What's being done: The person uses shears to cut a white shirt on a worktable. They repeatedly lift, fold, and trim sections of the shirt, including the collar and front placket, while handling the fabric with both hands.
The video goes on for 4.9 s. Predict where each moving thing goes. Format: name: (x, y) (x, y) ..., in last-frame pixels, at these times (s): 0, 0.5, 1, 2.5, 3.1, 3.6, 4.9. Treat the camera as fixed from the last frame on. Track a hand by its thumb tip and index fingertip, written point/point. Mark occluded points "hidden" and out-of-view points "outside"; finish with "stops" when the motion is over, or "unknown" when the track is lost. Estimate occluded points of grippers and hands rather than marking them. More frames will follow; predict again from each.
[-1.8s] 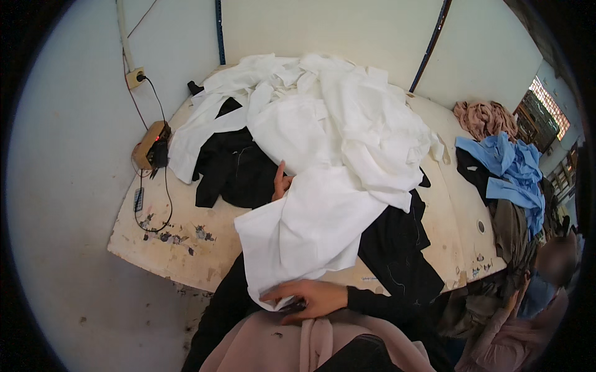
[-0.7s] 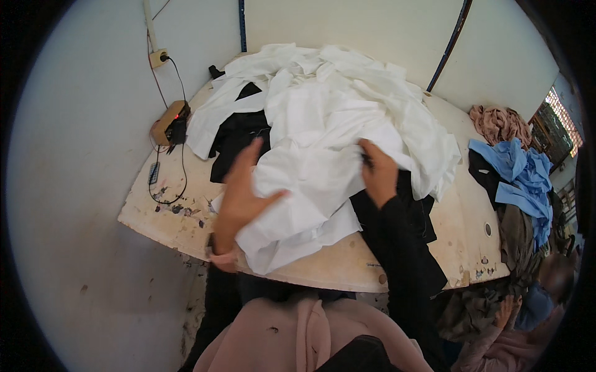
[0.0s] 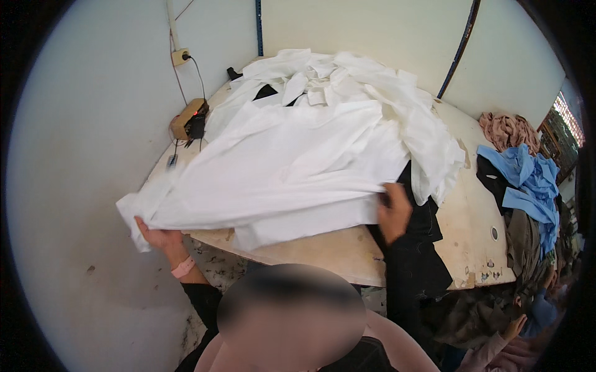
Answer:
white collared shirt: (293, 177) (302, 293) (337, 185) (339, 175) (331, 192) (334, 194) (320, 166)
small black thread snips: (385, 198) (427, 152) (464, 106) (389, 211) (450, 225) (421, 229) (252, 205)
left hand: (137, 216)/(145, 197) (89, 216)/(88, 208) (235, 118)/(218, 97) (285, 214)/(279, 197) (229, 229)/(233, 224) (249, 222)/(228, 204) (223, 193)/(221, 193)
right hand: (380, 200)/(384, 187) (529, 267)/(535, 268) (458, 102)/(468, 85) (393, 212)/(387, 194) (443, 223)/(442, 217) (400, 228)/(408, 210) (248, 209)/(257, 202)

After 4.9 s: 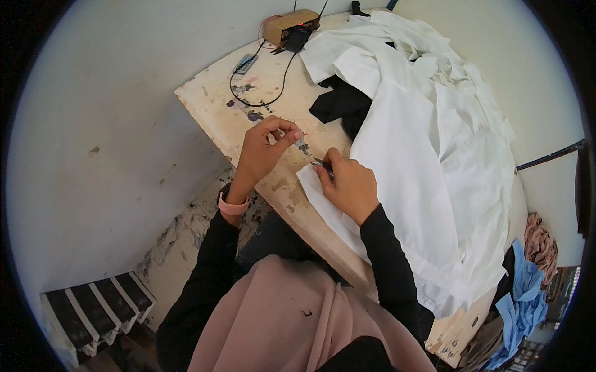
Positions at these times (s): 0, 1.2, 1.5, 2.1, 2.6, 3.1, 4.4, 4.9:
white collared shirt: (419, 177) (419, 204) (422, 206) (413, 196) (427, 198) (436, 196) (446, 203) (445, 204)
small black thread snips: (324, 166) (353, 192) (351, 192) (362, 217) (405, 223) (417, 227) (408, 229) (405, 228)
left hand: (300, 135)/(296, 132) (318, 184)/(317, 154) (324, 185)/(324, 155) (286, 172)/(284, 145) (380, 223)/(396, 203) (366, 195)/(370, 188) (386, 216)/(383, 207) (386, 218)/(381, 207)
right hand: (318, 167)/(330, 164) (352, 196)/(355, 184) (349, 197)/(352, 183) (350, 219)/(367, 201) (391, 206)/(391, 211) (404, 209)/(406, 212) (403, 223)/(408, 223) (399, 222)/(404, 224)

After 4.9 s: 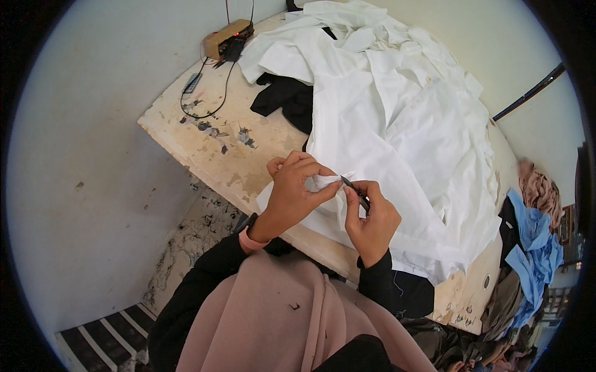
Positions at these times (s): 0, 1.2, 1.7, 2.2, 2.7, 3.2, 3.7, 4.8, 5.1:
white collared shirt: (396, 158) (395, 159) (387, 159) (407, 165) (406, 160) (405, 165) (353, 176) (346, 173) (346, 169)
small black thread snips: (357, 193) (362, 193) (352, 197) (371, 134) (363, 181) (349, 186) (382, 219) (393, 222) (396, 212)
left hand: (337, 188)/(329, 178) (337, 189)/(330, 179) (270, 133)/(270, 126) (315, 194)/(338, 173) (320, 206)/(342, 172) (321, 209)/(342, 183) (209, 108)/(225, 119) (263, 157)/(262, 130) (263, 135)/(266, 112)
right hand: (348, 187)/(355, 189) (351, 190)/(360, 186) (336, 192)/(339, 184) (384, 139)/(374, 119) (354, 187)/(366, 174) (345, 190)/(351, 182) (370, 221)/(397, 200) (393, 224)/(399, 203) (395, 211)/(398, 196)

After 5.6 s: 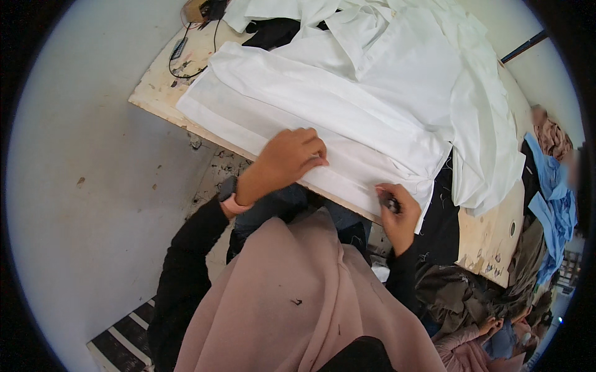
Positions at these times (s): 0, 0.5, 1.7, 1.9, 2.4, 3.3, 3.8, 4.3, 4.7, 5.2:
white collared shirt: (359, 107) (361, 108) (367, 122) (368, 118) (366, 121) (362, 122) (365, 112) (375, 111) (375, 107) (373, 106)
small black thread snips: (393, 204) (387, 205) (379, 236) (390, 235) (378, 229) (361, 230) (408, 189) (414, 188) (400, 186) (389, 189)
left hand: (321, 161)/(315, 151) (257, 113)/(257, 110) (337, 232)/(342, 213) (350, 226)/(348, 204) (345, 208)/(330, 175) (340, 215)/(326, 179) (346, 242)/(350, 201) (363, 198)/(367, 164) (358, 181)/(379, 156) (359, 186)/(381, 146)
right hand: (385, 204)/(382, 188) (378, 201)/(377, 189) (360, 228)/(369, 225) (369, 221)/(379, 214) (364, 220)/(377, 217) (350, 225)/(362, 224) (390, 179)/(394, 175) (396, 186)/(399, 174) (382, 179)/(398, 182) (375, 178)/(387, 184)

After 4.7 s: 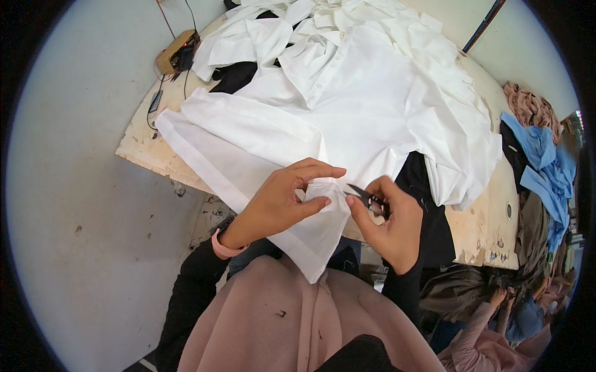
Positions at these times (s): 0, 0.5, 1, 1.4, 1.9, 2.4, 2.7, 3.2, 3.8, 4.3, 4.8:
white collared shirt: (331, 130) (330, 131) (326, 138) (335, 123) (319, 140) (309, 154) (308, 157) (320, 155) (329, 140) (326, 137) (325, 142)
small black thread snips: (370, 200) (360, 205) (418, 183) (464, 179) (464, 236) (435, 248) (430, 249) (432, 246) (434, 205) (386, 255) (399, 239)
left hand: (328, 204)/(344, 176) (330, 208)/(343, 166) (305, 208)/(291, 182) (230, 154)/(217, 140) (142, 173)/(139, 168) (159, 195)/(158, 187) (205, 207)/(196, 195) (151, 208)/(145, 200) (219, 128)/(218, 109) (335, 191)/(340, 177) (344, 188)/(367, 167)
right hand: (349, 197)/(368, 196) (344, 197)/(358, 201) (397, 174)/(398, 178) (454, 172)/(449, 175) (450, 232)/(448, 229) (421, 254)/(420, 243) (417, 253)/(415, 244) (419, 245)/(417, 237) (419, 188)/(429, 183) (370, 246)/(376, 240) (380, 239)/(377, 228)

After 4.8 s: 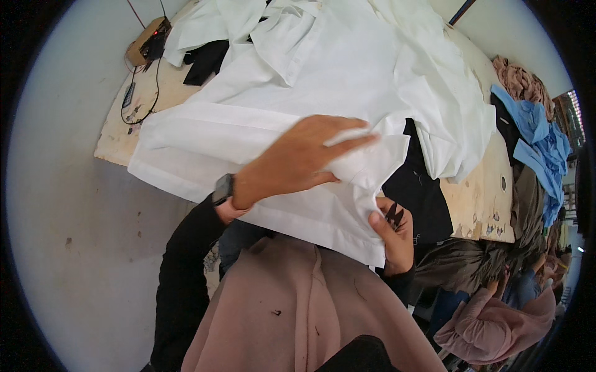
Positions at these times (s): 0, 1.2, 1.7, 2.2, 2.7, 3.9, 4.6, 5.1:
white collared shirt: (307, 116) (302, 139) (295, 133) (337, 7) (341, 113) (313, 113) (313, 113) (312, 121)
small black thread snips: (394, 217) (410, 258) (404, 179) (561, 91) (494, 191) (331, 145) (327, 147) (322, 150)
left hand: (331, 164)/(354, 140) (298, 266)/(324, 240) (197, 97)/(203, 94) unknown
right hand: (374, 218)/(369, 205) (389, 261)/(386, 251) (389, 172)/(394, 160) (544, 72)/(543, 68) (486, 188)/(490, 173) (330, 148)/(329, 138) (326, 148)/(325, 139) (322, 153)/(322, 144)

